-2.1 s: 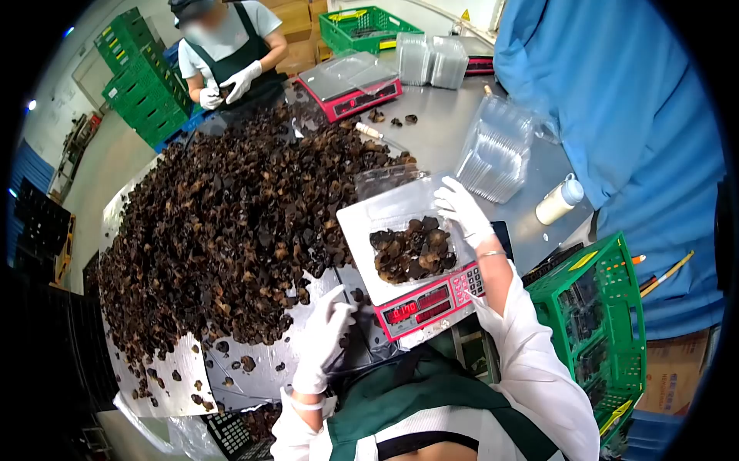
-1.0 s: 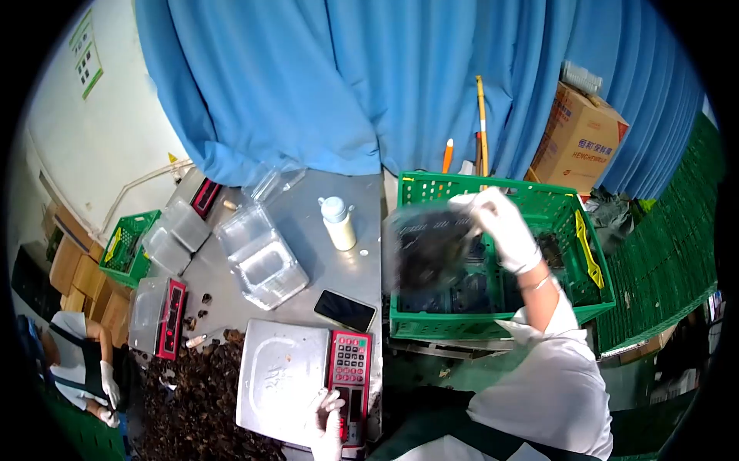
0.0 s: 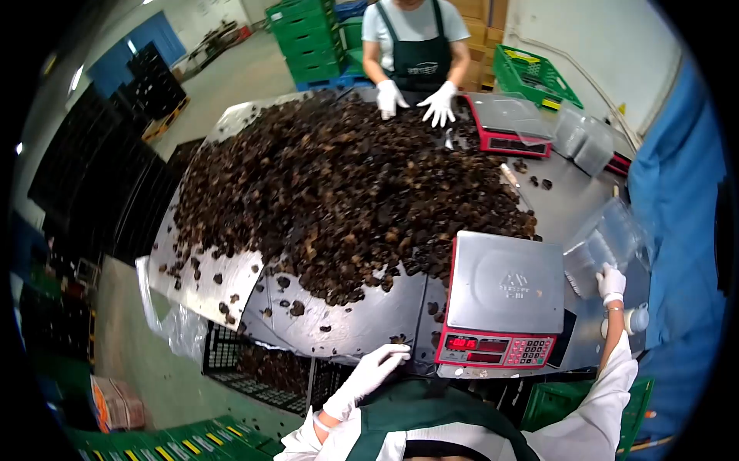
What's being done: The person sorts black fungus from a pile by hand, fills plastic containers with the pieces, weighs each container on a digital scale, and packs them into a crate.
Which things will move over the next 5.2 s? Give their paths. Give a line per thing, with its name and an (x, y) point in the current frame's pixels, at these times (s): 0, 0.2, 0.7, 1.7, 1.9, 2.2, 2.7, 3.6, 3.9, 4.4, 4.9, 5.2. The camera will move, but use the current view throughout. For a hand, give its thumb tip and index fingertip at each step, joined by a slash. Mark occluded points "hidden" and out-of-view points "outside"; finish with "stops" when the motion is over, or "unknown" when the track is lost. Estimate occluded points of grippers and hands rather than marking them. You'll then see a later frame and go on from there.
clear plastic clamshell container: (592, 263) (588, 268) (495, 293) (505, 295) stops
left hand: (401, 358)/(406, 351) (359, 368)/(364, 362) (322, 341)/(319, 333) (288, 321)/(283, 303) (288, 321)/(283, 303) (289, 327)/(284, 308) (310, 309)/(305, 304) (285, 332)/(280, 318) (312, 307)/(307, 297) (264, 332)/(268, 327) (254, 347)/(271, 350) (244, 366)/(255, 370)
right hand: (597, 275)/(602, 273) (600, 273)/(607, 277) (494, 351)/(501, 341) (374, 365)/(374, 321) (374, 364)/(374, 320) (373, 364)/(375, 320) (362, 349)/(370, 315) (354, 354)/(350, 336) (331, 304)/(335, 287) (319, 296)/(318, 287) (260, 357)/(256, 343) (260, 363)/(259, 352)

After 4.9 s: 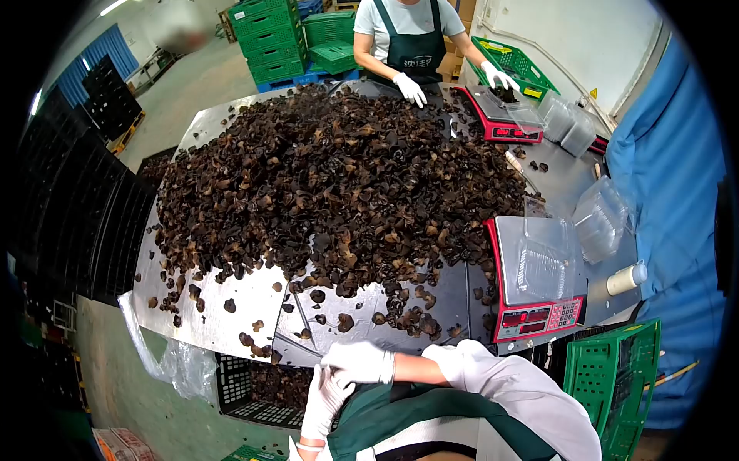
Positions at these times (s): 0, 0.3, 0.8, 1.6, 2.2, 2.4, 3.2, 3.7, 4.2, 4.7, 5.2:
handful of black fungus: hidden hidden hidden (399, 310) (435, 295) (443, 293) (566, 258) (558, 265) (553, 269) stops
left hand: (317, 367)/(338, 364) (304, 390)/(318, 391) (324, 365)/(320, 358) (373, 330)/(372, 314) (392, 313)/(395, 301) (388, 294)/(392, 286) (546, 254)/(545, 246) (552, 268)/(556, 261) (523, 316)/(523, 313) (332, 340)/(332, 333) unknown
right hand: (334, 376)/(323, 362) (337, 382)/(330, 371) (415, 303)/(414, 288) (416, 326)/(415, 313) (448, 275)/(429, 269) (459, 275)/(436, 267) (567, 251)/(564, 234) (561, 272)/(570, 240) (511, 327)/(520, 281) (465, 309)/(476, 282) unknown

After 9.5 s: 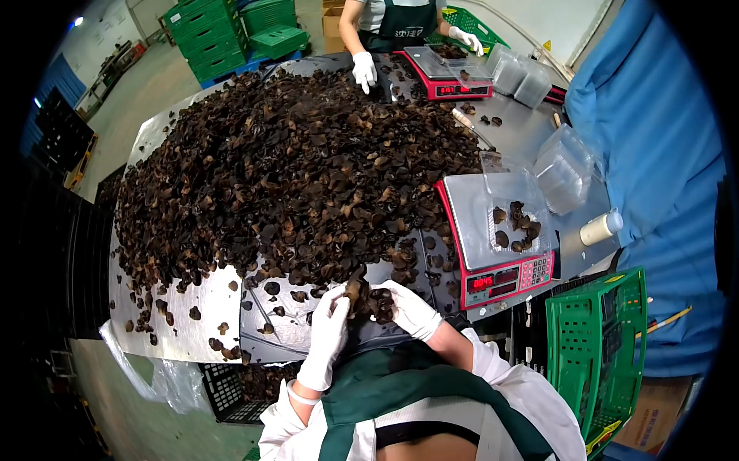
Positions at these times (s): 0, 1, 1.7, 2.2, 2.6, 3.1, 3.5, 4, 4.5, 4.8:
handful of black fungus: (374, 302) (393, 295) (520, 221) (520, 221) (520, 221) (520, 221) hidden hidden hidden hidden
handful of black fungus: hidden hidden hidden hidden (386, 289) (415, 270) (520, 222) (535, 219) (518, 227) hidden
left hand: (346, 299)/(347, 286) (356, 305)/(352, 303) (326, 324)/(309, 306) (365, 330)/(358, 300) (358, 304)/(371, 286) (361, 285)/(366, 264) (422, 241)/(424, 223) (504, 217)/(508, 205) (454, 297)/(456, 287) (330, 297)/(319, 284)
right hand: (387, 293)/(373, 287) (409, 278)/(405, 275) (419, 297)/(428, 261) (373, 317)/(364, 286) (394, 278)/(389, 270) (427, 251)/(407, 243) (525, 211)/(509, 201) (556, 211)/(547, 205) (534, 214)/(529, 203) (459, 228)/(451, 218)

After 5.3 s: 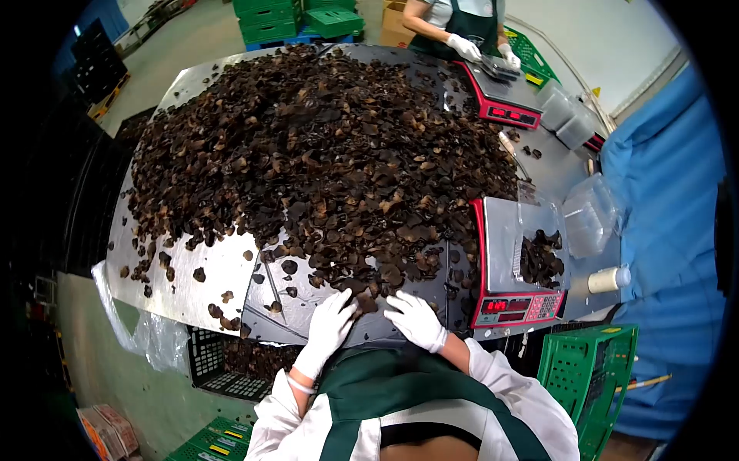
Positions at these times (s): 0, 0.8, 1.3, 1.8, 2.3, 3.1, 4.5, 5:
handful of black fungus: hidden hidden hidden hidden (390, 293) (428, 289) (537, 259) (537, 259)
left hand: (351, 318)/(353, 304) (359, 316)/(355, 294) (365, 302)/(361, 294) (362, 272)/(361, 265) (280, 339)/(283, 333) (389, 276)/(401, 275) (471, 254)/(472, 241) (410, 280)/(409, 270)
right hand: (395, 321)/(388, 312) (411, 286)/(410, 266) (422, 305)/(418, 294) (453, 289)/(453, 279) (417, 303)/(417, 286) (459, 287)/(440, 271) (588, 261)/(587, 254) (570, 260)/(573, 252)

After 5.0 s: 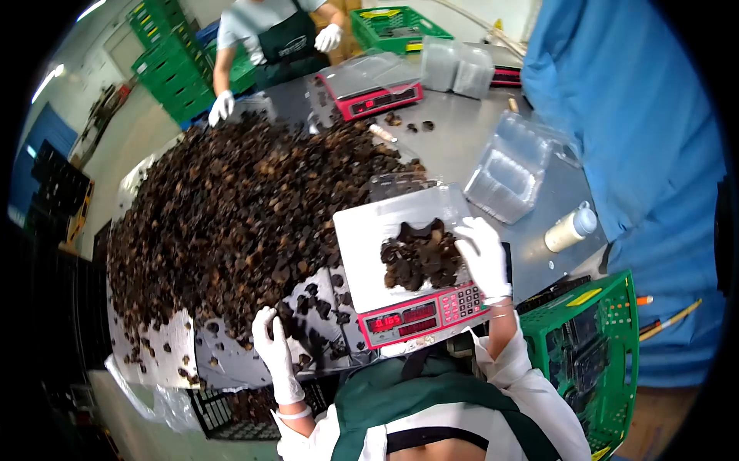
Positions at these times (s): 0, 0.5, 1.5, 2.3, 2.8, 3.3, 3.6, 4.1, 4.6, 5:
clear plastic clamshell container: (420, 247) (420, 247) (420, 249) (436, 251) (621, 403) hidden hidden hidden hidden hidden
clear plastic clamshell container: hidden hidden hidden hidden hidden hidden (499, 187) (480, 185) (388, 248) (388, 248)
left hand: (274, 321)/(270, 313) (324, 316)/(316, 307) (360, 293)/(363, 282) (398, 294)/(394, 283) (418, 302)/(418, 300) (403, 326)/(408, 317) (349, 368)/(349, 355) (268, 377)/(258, 372) (300, 371)/(291, 357) (262, 348)/(247, 331)
right hand: (459, 244)/(461, 232) (480, 258)/(481, 245) (457, 208)/(465, 192) (493, 295)/(489, 297) (642, 413)/(638, 417) (593, 236)/(593, 235) (498, 183)/(503, 178) (484, 186)/(496, 188) (337, 355)/(332, 333) (308, 330)/(304, 321)

